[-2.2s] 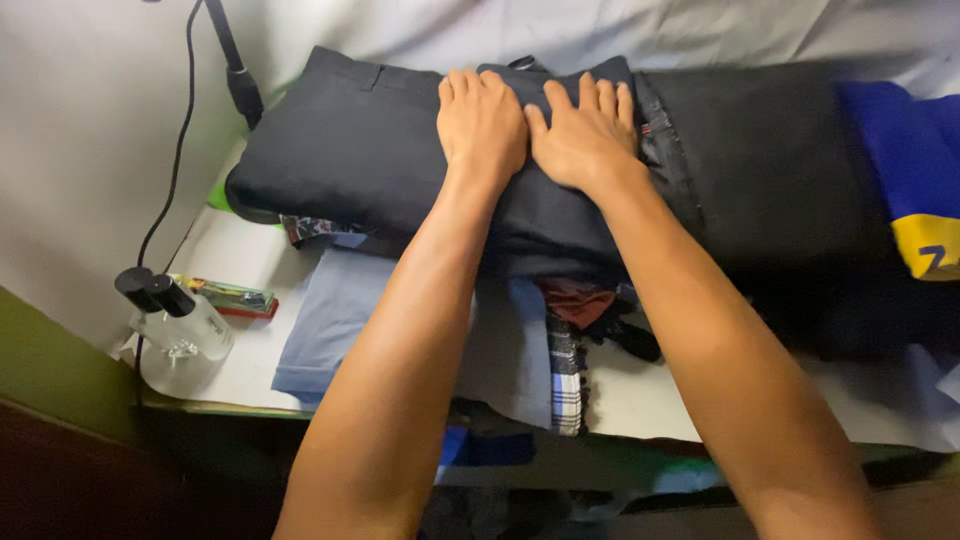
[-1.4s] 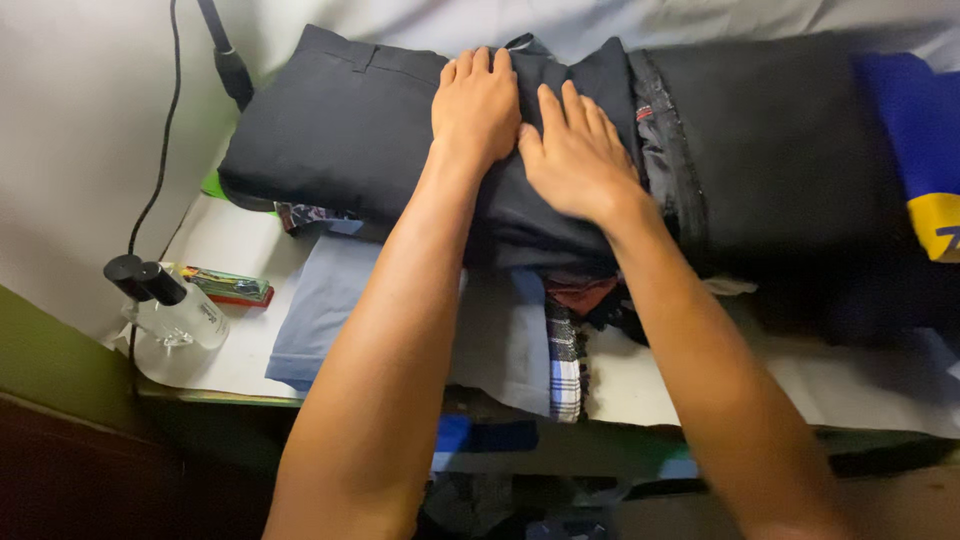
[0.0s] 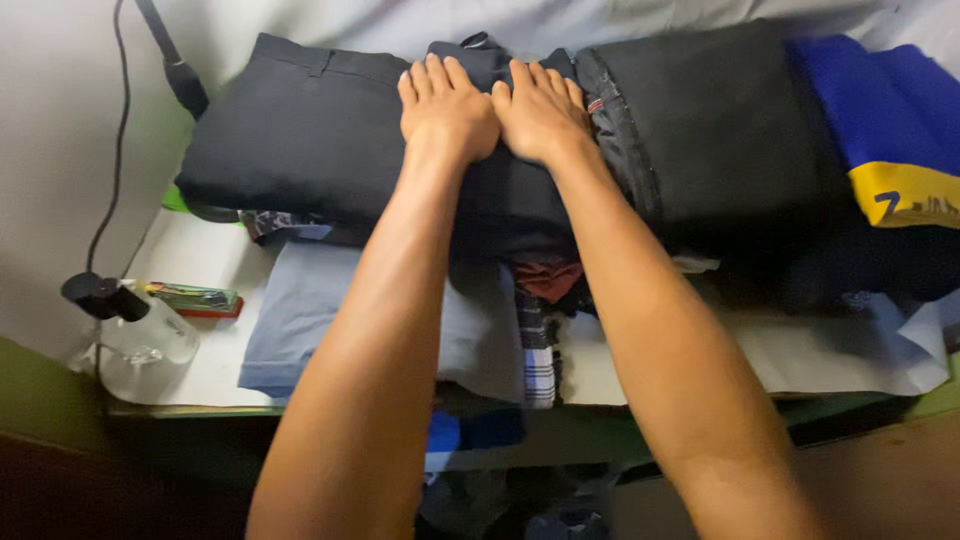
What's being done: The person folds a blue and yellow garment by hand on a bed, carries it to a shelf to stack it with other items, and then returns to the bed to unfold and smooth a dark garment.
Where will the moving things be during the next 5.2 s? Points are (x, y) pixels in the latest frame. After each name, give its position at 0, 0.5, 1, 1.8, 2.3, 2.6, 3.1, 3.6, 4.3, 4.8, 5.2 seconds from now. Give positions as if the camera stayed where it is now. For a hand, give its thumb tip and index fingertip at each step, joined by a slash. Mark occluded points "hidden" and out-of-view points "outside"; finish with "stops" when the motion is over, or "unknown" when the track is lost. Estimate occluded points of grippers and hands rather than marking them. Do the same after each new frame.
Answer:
left hand: (485, 93)/(448, 54) (484, 97)/(445, 56) (498, 120)/(500, 74) (494, 126)/(490, 94) (468, 271)/(466, 219) (454, 406)/(471, 370) outside outside outside unknown
right hand: (502, 83)/(523, 56) (502, 110)/(531, 75) (504, 100)/(518, 68) (510, 129)/(535, 87) (498, 267)/(529, 200) (498, 411)/(523, 336) outside outside outside unknown

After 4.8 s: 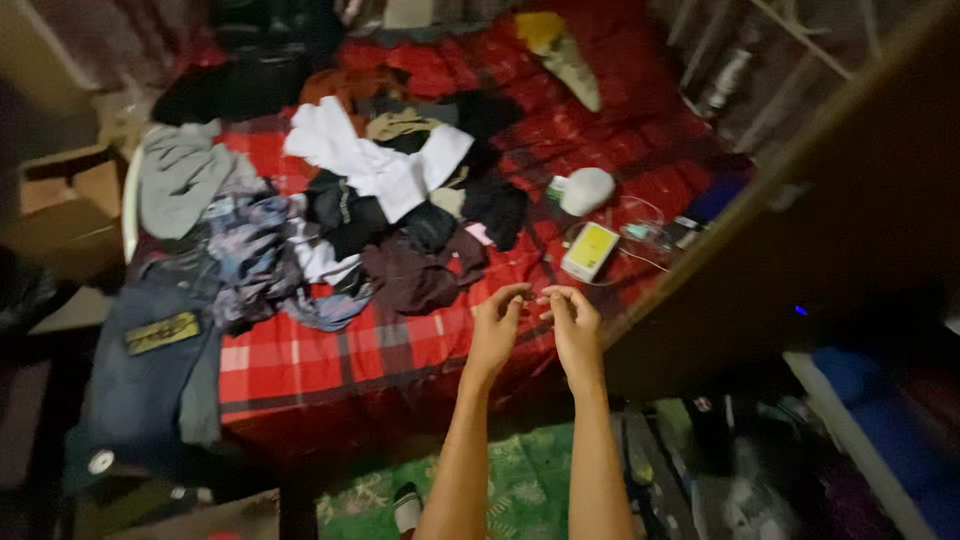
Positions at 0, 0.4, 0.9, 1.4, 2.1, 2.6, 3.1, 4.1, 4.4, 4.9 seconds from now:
maroon button-up shirt: (423, 273) (423, 273) (423, 273) (423, 273) (424, 244) (397, 175) (380, 202) (385, 243) (388, 233) (373, 196)
left hand: (518, 297)/(527, 288) (417, 266)/(427, 256) (369, 246)/(375, 237) (368, 229)/(372, 223) (413, 239)/(406, 263) (386, 147)/(392, 155) (361, 189)/(367, 212) (402, 233)/(408, 243) (377, 209)/(368, 205) (372, 157)/(360, 150)
right hand: (554, 292)/(543, 292) (435, 261)/(427, 261) (383, 236)/(377, 236) (381, 222)/(377, 223) (414, 241)/(423, 232) (423, 181)/(416, 188) (403, 173)/(392, 179) (385, 205)/(401, 198) (409, 202)/(405, 206) (387, 186)/(376, 180)

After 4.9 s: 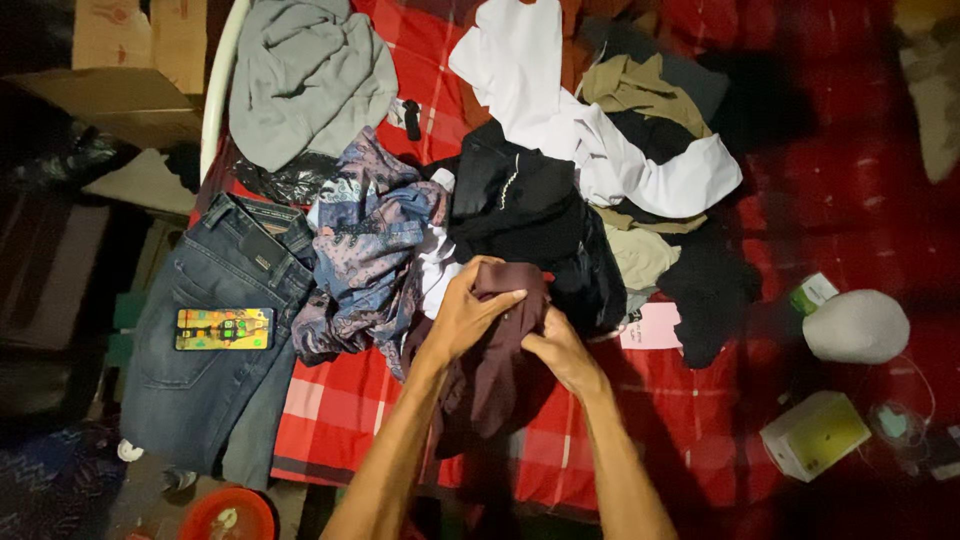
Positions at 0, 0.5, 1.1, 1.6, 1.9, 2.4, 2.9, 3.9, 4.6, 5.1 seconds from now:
maroon button-up shirt: (492, 353) (538, 227) (514, 279) (522, 341) (518, 354) (531, 361) (527, 358) (427, 378) (468, 355) (467, 357)
left hand: (520, 293)/(504, 270) (485, 96)/(448, 55) (449, 384)/(444, 369) (488, 393)/(478, 371) (496, 333)/(475, 294) (430, 316)/(424, 318) (453, 326)/(443, 329) (480, 464)/(483, 427) (434, 316)/(434, 310) (406, 305)/(412, 299)
right hand: (522, 335)/(508, 303) (690, 159)/(705, 151) (569, 392)/(565, 363) (574, 422)/(582, 388) (545, 347)/(579, 313) (704, 350)/(699, 334) (679, 368)/(685, 367) (474, 326)/(494, 290) (508, 376)/(509, 349) (466, 337)/(480, 303)

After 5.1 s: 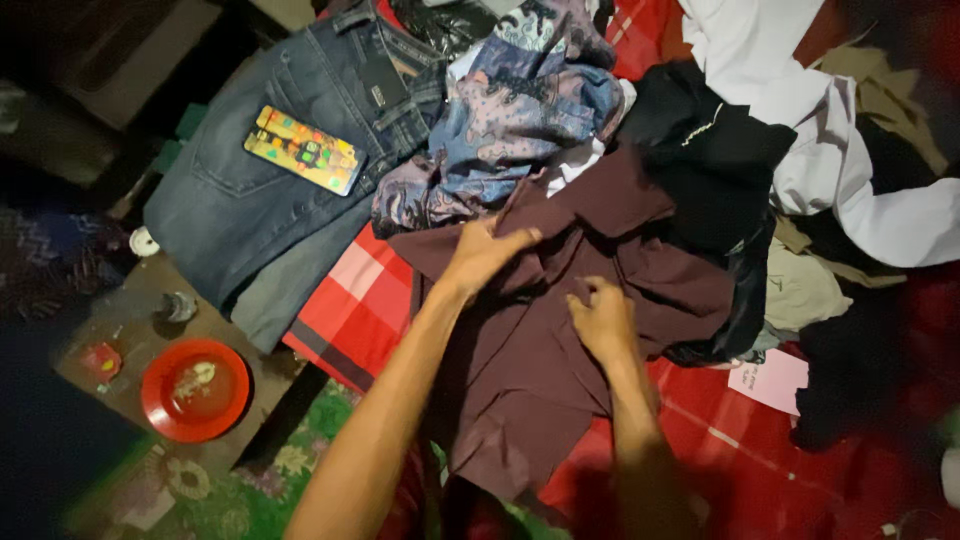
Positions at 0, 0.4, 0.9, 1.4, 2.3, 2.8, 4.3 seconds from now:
maroon button-up shirt: (547, 315) (543, 303) (542, 304) (530, 307) (445, 269) (425, 230) (446, 305)
left hand: (524, 227)/(527, 224) (537, 244)/(537, 200) (543, 263)/(531, 223) (495, 233)/(493, 223) (309, 139)/(295, 122) (266, 25)/(252, 31) (419, 405)/(406, 382)
right hand: (566, 292)/(594, 264) (581, 246)/(593, 205) (562, 222)/(563, 215) (550, 224)/(539, 208) (339, 78)/(346, 61) outside (523, 349)/(557, 337)

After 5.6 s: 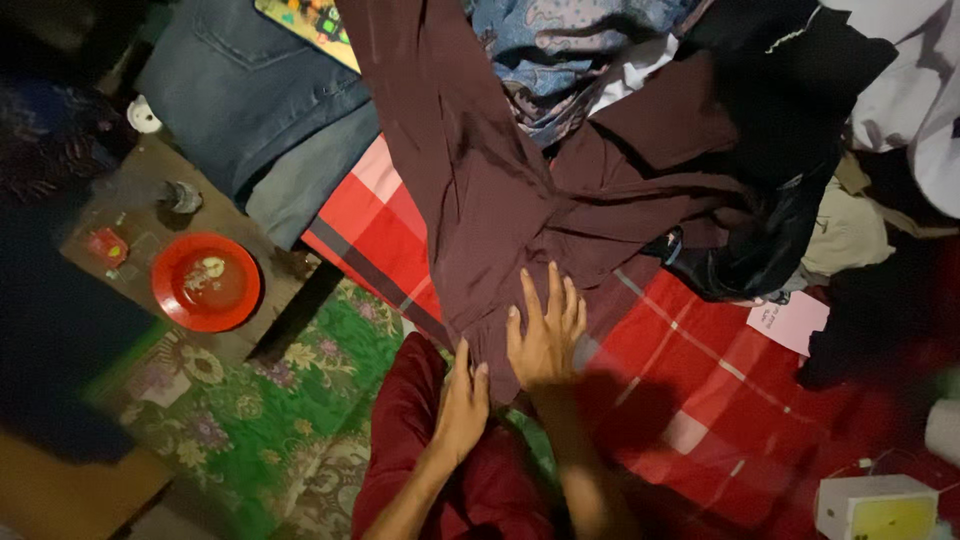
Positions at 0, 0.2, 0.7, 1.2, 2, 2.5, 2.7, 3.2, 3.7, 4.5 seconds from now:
maroon button-up shirt: (502, 225) (503, 235) (543, 223) (598, 222) (631, 228) (611, 220) (621, 213) (619, 211) (612, 211) (608, 212)
left hand: (484, 367)/(465, 340) (481, 380)/(450, 342) (568, 295)/(581, 268) (668, 89)/(668, 70) (688, 130)/(702, 88) (701, 133)/(710, 120) (692, 142)/(689, 137) (683, 97)/(686, 83) (674, 85)/(676, 112) (655, 110)/(653, 101)
right hand: (514, 308)/(524, 270) (524, 311)/(535, 272) (674, 233)/(721, 204) (807, 183)/(811, 157) (865, 186)/(866, 174) (754, 150)/(757, 139) (831, 95)/(833, 84) (677, 194)/(715, 163) (694, 218)/(706, 193) (684, 161)/(711, 147)

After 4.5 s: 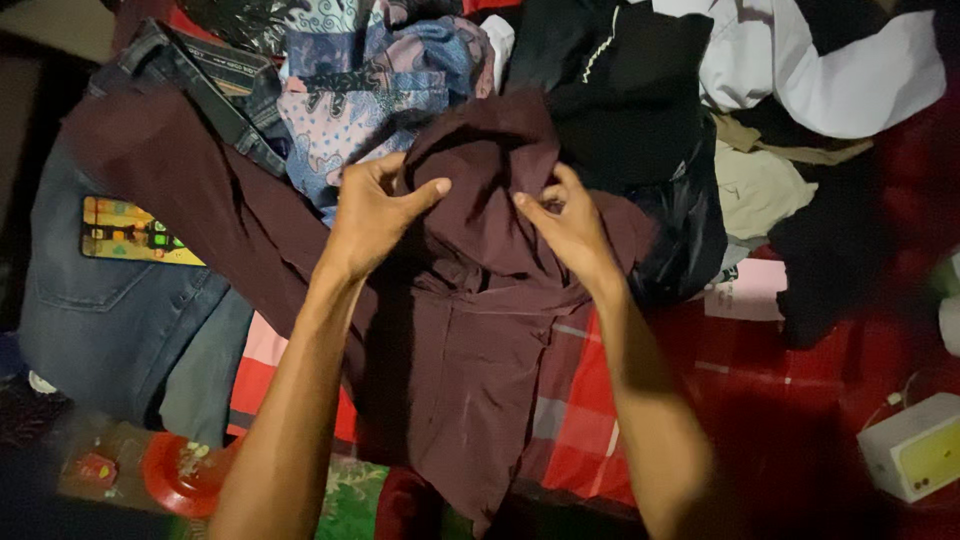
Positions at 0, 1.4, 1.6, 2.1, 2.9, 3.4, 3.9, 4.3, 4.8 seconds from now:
maroon button-up shirt: (465, 285) (447, 319) (434, 330) (431, 320) (425, 316) (435, 316) (433, 321) (436, 317) (449, 308)
left hand: (446, 186)/(446, 171) (346, 282)/(386, 278) (412, 307)/(413, 300) (387, 283)/(402, 276) (348, 278)/(370, 253) (383, 285)/(384, 279) (371, 310)/(393, 296) (337, 274)/(347, 249) (427, 322)/(422, 285)
right hand: (525, 195)/(553, 163) (571, 210)/(564, 198) (470, 318)/(453, 300) (454, 245)/(493, 200) (453, 319)/(451, 303) (463, 295)/(473, 281) (517, 246)/(510, 239) (530, 219)/(525, 213) (542, 209)/(541, 195)

